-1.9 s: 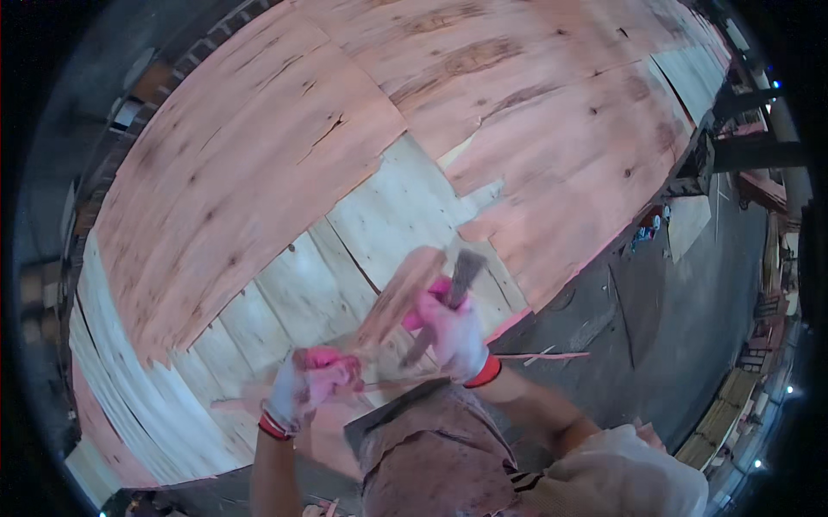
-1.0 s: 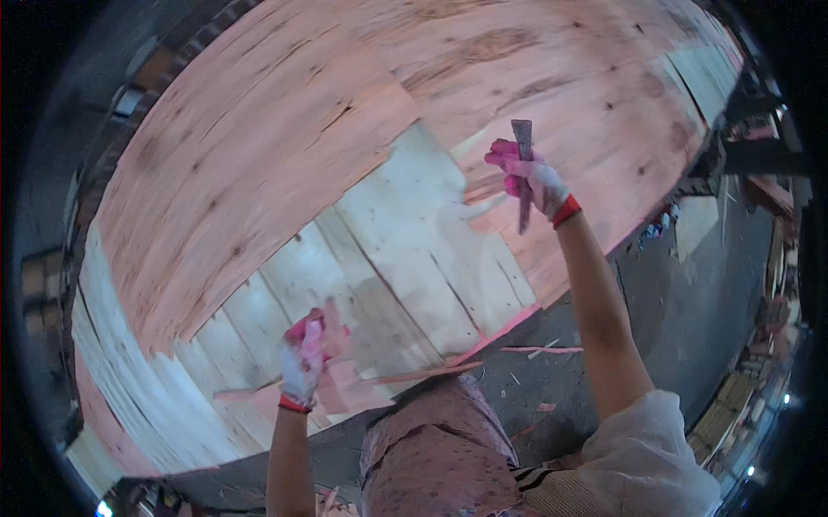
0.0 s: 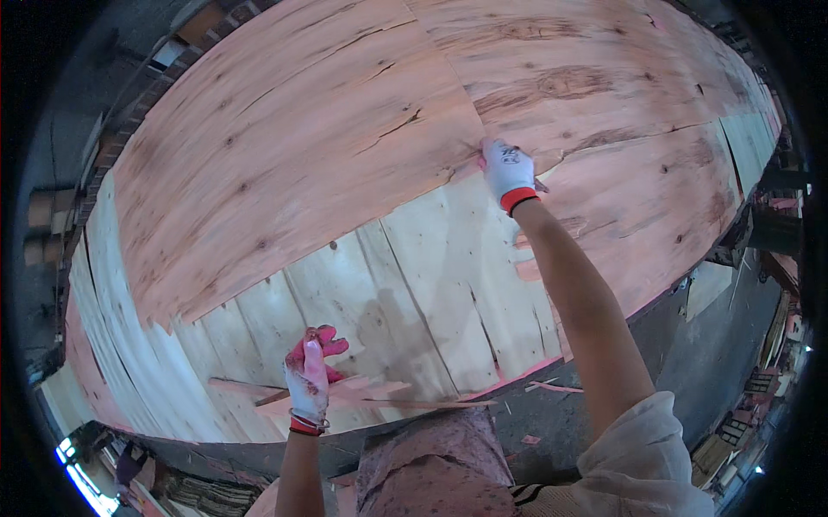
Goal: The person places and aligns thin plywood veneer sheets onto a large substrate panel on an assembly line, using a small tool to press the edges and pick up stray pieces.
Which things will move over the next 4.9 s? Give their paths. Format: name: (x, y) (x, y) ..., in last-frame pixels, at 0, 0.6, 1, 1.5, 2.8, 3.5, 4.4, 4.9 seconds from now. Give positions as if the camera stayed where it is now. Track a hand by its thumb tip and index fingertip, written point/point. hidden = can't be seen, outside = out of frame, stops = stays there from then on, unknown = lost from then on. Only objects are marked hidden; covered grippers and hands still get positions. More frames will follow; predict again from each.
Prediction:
flat metal scraper knife: (520, 173) (386, 385) (372, 346) (296, 400) (262, 369) (211, 331) (227, 363) (216, 323)
wide pink veneer strip: (343, 393) (274, 423) (264, 385) (240, 385) (236, 388) (175, 326) (182, 319) (185, 316)
ragged pink veneer scrap: (158, 319) (158, 319) (158, 319) (180, 309) (216, 485) hidden hidden hidden
left hand: (307, 334)/(326, 331) (316, 349)/(314, 336) (185, 351)/(186, 349) (174, 308)/(173, 305) (212, 477)/(210, 481) (156, 373)/(143, 368) (197, 316)/(188, 301) (197, 314)/(187, 299)
right hand: (480, 160)/(486, 145) (370, 400)/(362, 382) (353, 346)/(361, 324) (286, 392)/(290, 378) (256, 382)/(256, 371) (202, 310)/(205, 309) (216, 347)/(224, 357) (201, 313)/(214, 316)

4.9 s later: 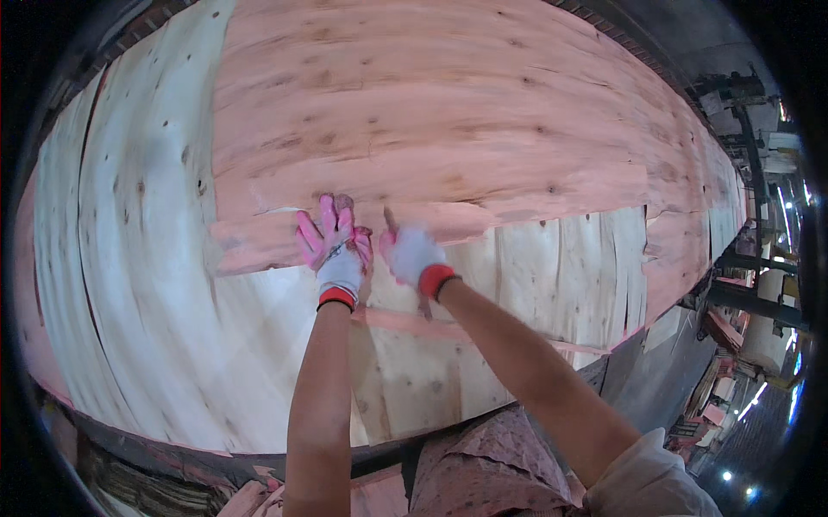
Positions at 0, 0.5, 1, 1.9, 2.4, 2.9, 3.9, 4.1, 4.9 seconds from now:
flat metal scraper knife: (406, 258) (479, 260) (452, 258) (488, 316) (558, 414) (447, 514) outside outside (280, 456)
long thin pink veneer strip: (472, 335) (472, 335) (472, 335) (472, 335) (497, 349) (499, 474) hidden hidden outside
wide pink veneer strip: (349, 235) (357, 237) (349, 239) (296, 246) (283, 246) stops
short pink veneer offcut: hidden hidden hidden (431, 303) (540, 398) (497, 485) hidden hidden hidden
left hand: (356, 239)/(345, 211) (355, 237)/(337, 208) (354, 253)/(354, 225) (364, 244)/(356, 218) (427, 351)/(429, 328) (448, 489)/(446, 475) outside outside (137, 491)/(133, 462)
right hand: (386, 238)/(392, 249) (481, 236)/(486, 233) (446, 219)/(443, 223) (456, 338)/(449, 316) (551, 405)/(546, 400) (506, 487)/(506, 477) outside outside (248, 445)/(240, 419)

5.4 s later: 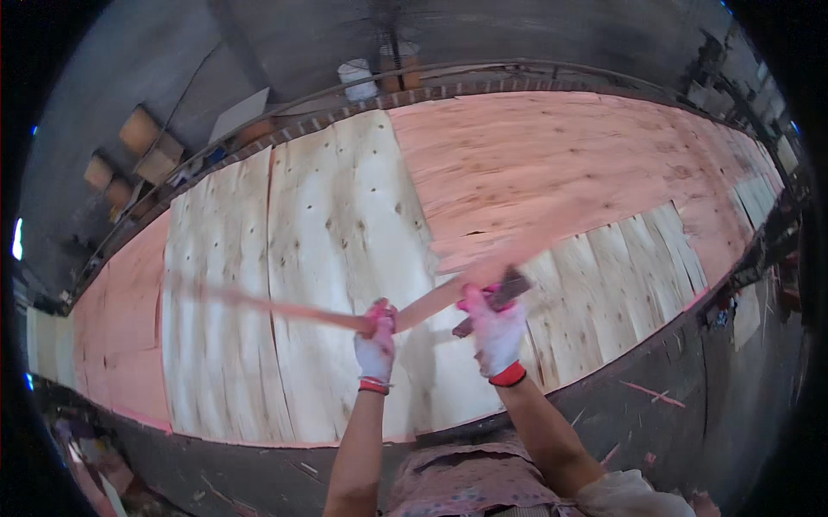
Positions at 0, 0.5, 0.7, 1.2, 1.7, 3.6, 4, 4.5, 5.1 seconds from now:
flat metal scraper knife: (492, 302) (550, 197) (489, 143) (461, 126) (446, 116) (480, 373) (349, 515) outside outside
long thin pink veneer strip: (369, 323) (272, 219) (281, 203) (336, 181) (323, 186) (380, 406) outside outside hidden
narrow pink veneer split: (498, 265) (534, 177) (490, 110) (441, 97) (429, 104) hidden hidden hidden hidden
left hand: (385, 315)/(383, 302) (345, 277)/(350, 274) (324, 265)/(323, 262) (344, 260)/(327, 258) (341, 267)/(325, 264) (432, 420)/(450, 395) outside outside outside
right hand: (474, 290)/(479, 291) (541, 181)/(550, 177) (486, 148)/(495, 117) (452, 113)/(449, 94) (441, 115)/(438, 95) (471, 381)/(458, 364) outside/(402, 504) outside outside

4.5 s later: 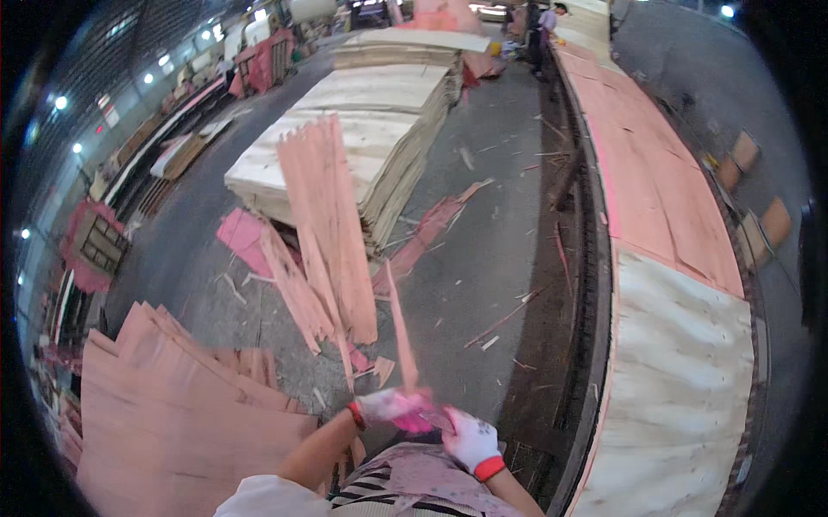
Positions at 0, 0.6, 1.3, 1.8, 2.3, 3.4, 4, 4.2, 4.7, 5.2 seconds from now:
flat metal scraper knife: (437, 419) (381, 229) (313, 189) (311, 157) (263, 107) hidden outside outside hidden outside
large pink veneer sheet: (334, 226) (334, 226) (307, 227) (299, 180) (247, 129) hidden outside outside outside outside
jagged pink veneer strip: (314, 258) (314, 258) (275, 249) (207, 299) (290, 321) stops
left hand: (411, 402)/(424, 403) (243, 319)/(226, 304) (282, 213)/(282, 224) (213, 208)/(198, 213) (277, 184)/(260, 194) unknown
right hand: (447, 429)/(450, 410) (371, 233)/(373, 228) (303, 195)/(302, 195) (300, 165)/(300, 161) (258, 130)/(244, 116) unknown

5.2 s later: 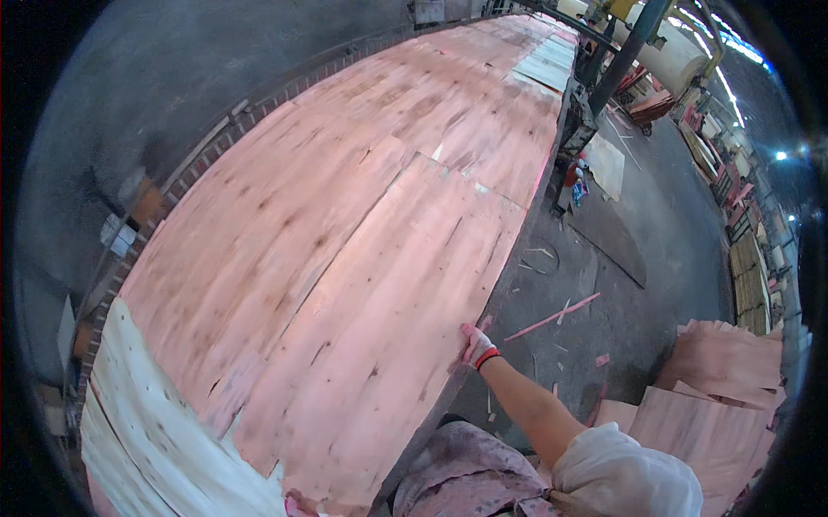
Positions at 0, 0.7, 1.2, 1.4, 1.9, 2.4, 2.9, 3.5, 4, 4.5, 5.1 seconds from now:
flat metal scraper knife: (471, 345) (475, 349) (472, 343) (470, 341) hidden hidden hidden hidden outside outside hidden
large pink veneer sheet: (382, 323) (364, 356) (349, 329) (406, 301) (359, 338) (355, 378) (321, 376) hidden hidden hidden hidden
left hand: (289, 492)/(294, 490) (298, 492)/(295, 490) (298, 498)/(284, 492) (333, 473)/(299, 473) (366, 458)/(359, 464) (339, 500)/(341, 497) outside outside outside outside unknown
right hand: (463, 323)/(453, 326) (463, 319)/(452, 325) (450, 329)/(447, 335) (457, 328)/(456, 335) (514, 381)/(517, 388) (506, 478)/(502, 485) (469, 487)/(469, 492) outside outside outside unknown

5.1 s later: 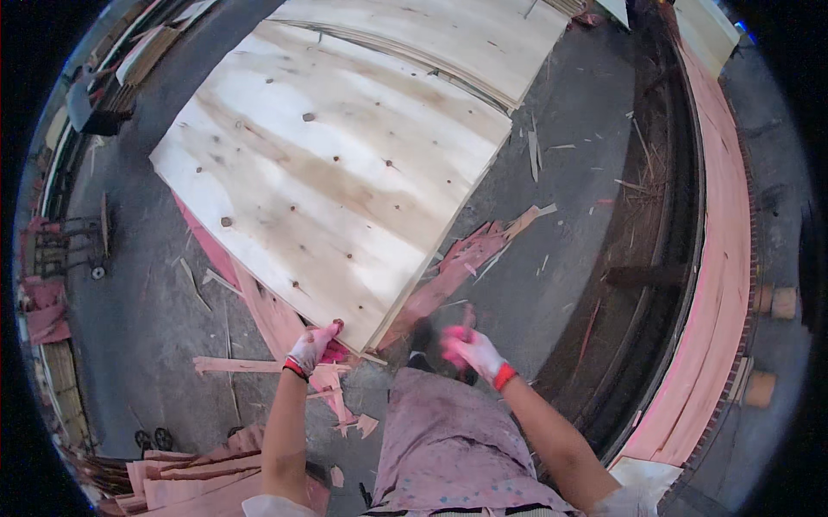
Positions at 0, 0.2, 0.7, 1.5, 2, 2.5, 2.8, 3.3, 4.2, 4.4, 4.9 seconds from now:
flat metal scraper knife: (464, 336) (411, 319) (393, 320) (633, 344) (663, 307) hidden hidden hidden (720, 396) (679, 450) (647, 421)
pale knotted veneer sheet: (330, 174) (327, 172) (324, 178) (507, 195) (658, 127) (767, 165) (735, 222) (707, 225) (716, 326) (710, 387) (695, 393)
left hand: (336, 324)/(338, 336) (340, 323)/(345, 337) (331, 329)/(328, 319) (372, 202)/(376, 194) (781, 157)/(771, 138) (788, 258)/(789, 253) (720, 236)/(730, 228) (679, 181)/(676, 182) (697, 217)/(686, 224) (719, 269)/(711, 278) (711, 310)/(709, 308)
right hand: (450, 341)/(448, 334) (397, 317)/(397, 313) (378, 301)/(382, 312) (622, 341)/(612, 353) (664, 298)/(659, 292) (678, 247)/(671, 243) (685, 256)/(681, 249) (680, 238)/(675, 248) (724, 385)/(720, 383) (681, 444)/(688, 433) (652, 424)/(651, 423)

